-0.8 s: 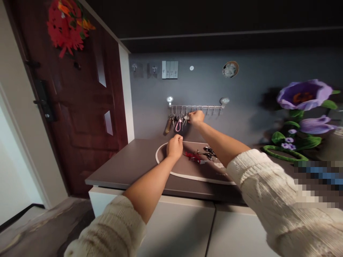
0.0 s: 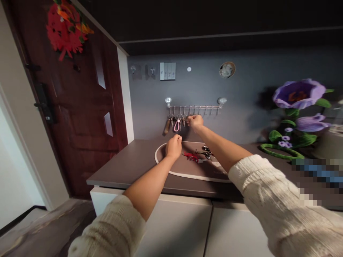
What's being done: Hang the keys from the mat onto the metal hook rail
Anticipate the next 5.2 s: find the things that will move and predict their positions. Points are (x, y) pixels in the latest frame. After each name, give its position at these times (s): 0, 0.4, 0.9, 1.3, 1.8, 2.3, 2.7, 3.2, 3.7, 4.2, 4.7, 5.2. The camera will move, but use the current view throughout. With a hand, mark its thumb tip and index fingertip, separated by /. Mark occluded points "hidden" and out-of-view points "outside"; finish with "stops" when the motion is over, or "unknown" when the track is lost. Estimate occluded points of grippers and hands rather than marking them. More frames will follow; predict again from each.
small silver key on ring: hidden hidden hidden hidden (208, 153) (207, 155) (205, 154) (205, 152) (200, 142) (194, 120) (190, 119) (190, 122)
left hand: (180, 138)/(182, 139) (188, 141)/(189, 142) (194, 146)/(195, 147) (193, 146)/(194, 148) (195, 149)/(197, 150) (200, 149)/(201, 150) (200, 148)/(200, 151) (199, 145)/(199, 147) (191, 141)/(192, 143) (185, 140)/(187, 144) stops
right hand: (187, 117)/(186, 119) (198, 128)/(197, 128) (211, 150)/(211, 153) (212, 156)/(209, 158) (209, 151)/(207, 153) (208, 148)/(206, 151) (206, 149)/(203, 150) (206, 147)/(205, 150) (201, 137)/(201, 138) (194, 116)/(194, 117) (192, 114)/(192, 115) (193, 118)/(193, 119)

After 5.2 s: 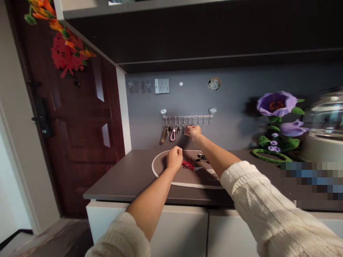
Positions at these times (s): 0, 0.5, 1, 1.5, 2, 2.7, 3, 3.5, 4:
black-headed keys: hidden hidden (200, 158) (199, 157) (198, 157) (195, 152) (193, 155) (196, 156) (196, 158)
left hand: (180, 149)/(182, 152) (185, 153)/(186, 154) (186, 155)/(186, 157) (186, 157)/(187, 158) (187, 157)/(188, 159) (193, 156)/(191, 155) (189, 152)/(191, 149) (190, 155)/(192, 154) (192, 153)/(192, 155)
right hand: (187, 127)/(187, 127) (196, 143)/(196, 143) (201, 160)/(199, 160) unknown

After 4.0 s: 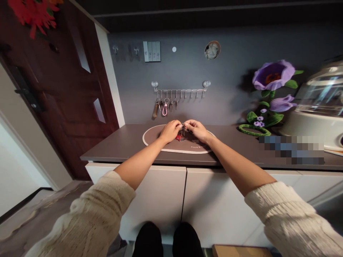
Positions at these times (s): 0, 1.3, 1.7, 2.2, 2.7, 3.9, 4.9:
black-headed keys: (183, 129) (182, 107) (182, 102) stops
left hand: (181, 125)/(182, 127) (173, 122)/(175, 124) (171, 122)/(173, 124) (171, 122)/(173, 125) (170, 122)/(172, 125) (171, 126)/(172, 126) (174, 127)/(175, 127)
right hand: (185, 124)/(185, 126) (183, 103)/(184, 105) (184, 96)/(184, 97) (184, 97)/(184, 98) (184, 100)/(184, 101) (178, 131)/(180, 133) (178, 130)/(180, 132)

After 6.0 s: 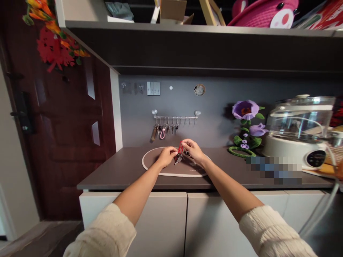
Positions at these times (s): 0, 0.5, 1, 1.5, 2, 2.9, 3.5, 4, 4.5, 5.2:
keys with red strap: (180, 154) (182, 141) (182, 132) (181, 129) (182, 130) stops
left hand: (178, 152)/(179, 153) (178, 142)/(179, 142) (177, 139)/(178, 140) (176, 142)/(177, 144) (176, 143)/(177, 145) (178, 145)/(180, 146) (181, 149)/(182, 149) (183, 150)/(184, 150) (185, 150)/(186, 149) (187, 145)/(188, 146)
right hand: (182, 143)/(182, 143) (183, 132)/(183, 132) (183, 125)/(183, 126) (182, 121)/(181, 121) (184, 123)/(181, 125) (186, 129)/(186, 129) (189, 156)/(191, 156) (190, 150)/(189, 151) (190, 144)/(190, 146) (190, 140)/(189, 143)

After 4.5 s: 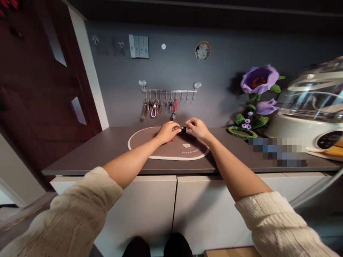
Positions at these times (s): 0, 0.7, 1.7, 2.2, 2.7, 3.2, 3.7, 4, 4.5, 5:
black keys with large ring and brown fob: (183, 131) (184, 128) (181, 125) (183, 120) (184, 108) (183, 108) stops
left hand: (180, 130)/(181, 128) (182, 124)/(183, 125) (181, 121)/(179, 122) (177, 121)/(178, 121) (176, 122)/(178, 124) (176, 123)/(178, 125) (175, 123)/(177, 125) (175, 123)/(177, 125) (174, 123)/(175, 125) (172, 124)/(174, 127)
right hand: (186, 123)/(186, 126) (185, 118)/(185, 122) (184, 121)/(184, 122) (187, 115)/(188, 117) (187, 101)/(188, 102) (186, 99)/(186, 100) (185, 104)/(185, 104) (185, 105)/(187, 105) (189, 109)/(189, 109) (190, 121)/(190, 121)

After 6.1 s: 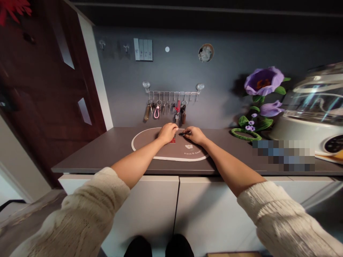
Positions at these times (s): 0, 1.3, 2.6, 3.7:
dark key bunch: (183, 133) (184, 131) (185, 128) (193, 108)
right hand: (186, 136)/(182, 134) (183, 127)/(181, 125) (187, 122)/(187, 124) (194, 99)/(195, 101)

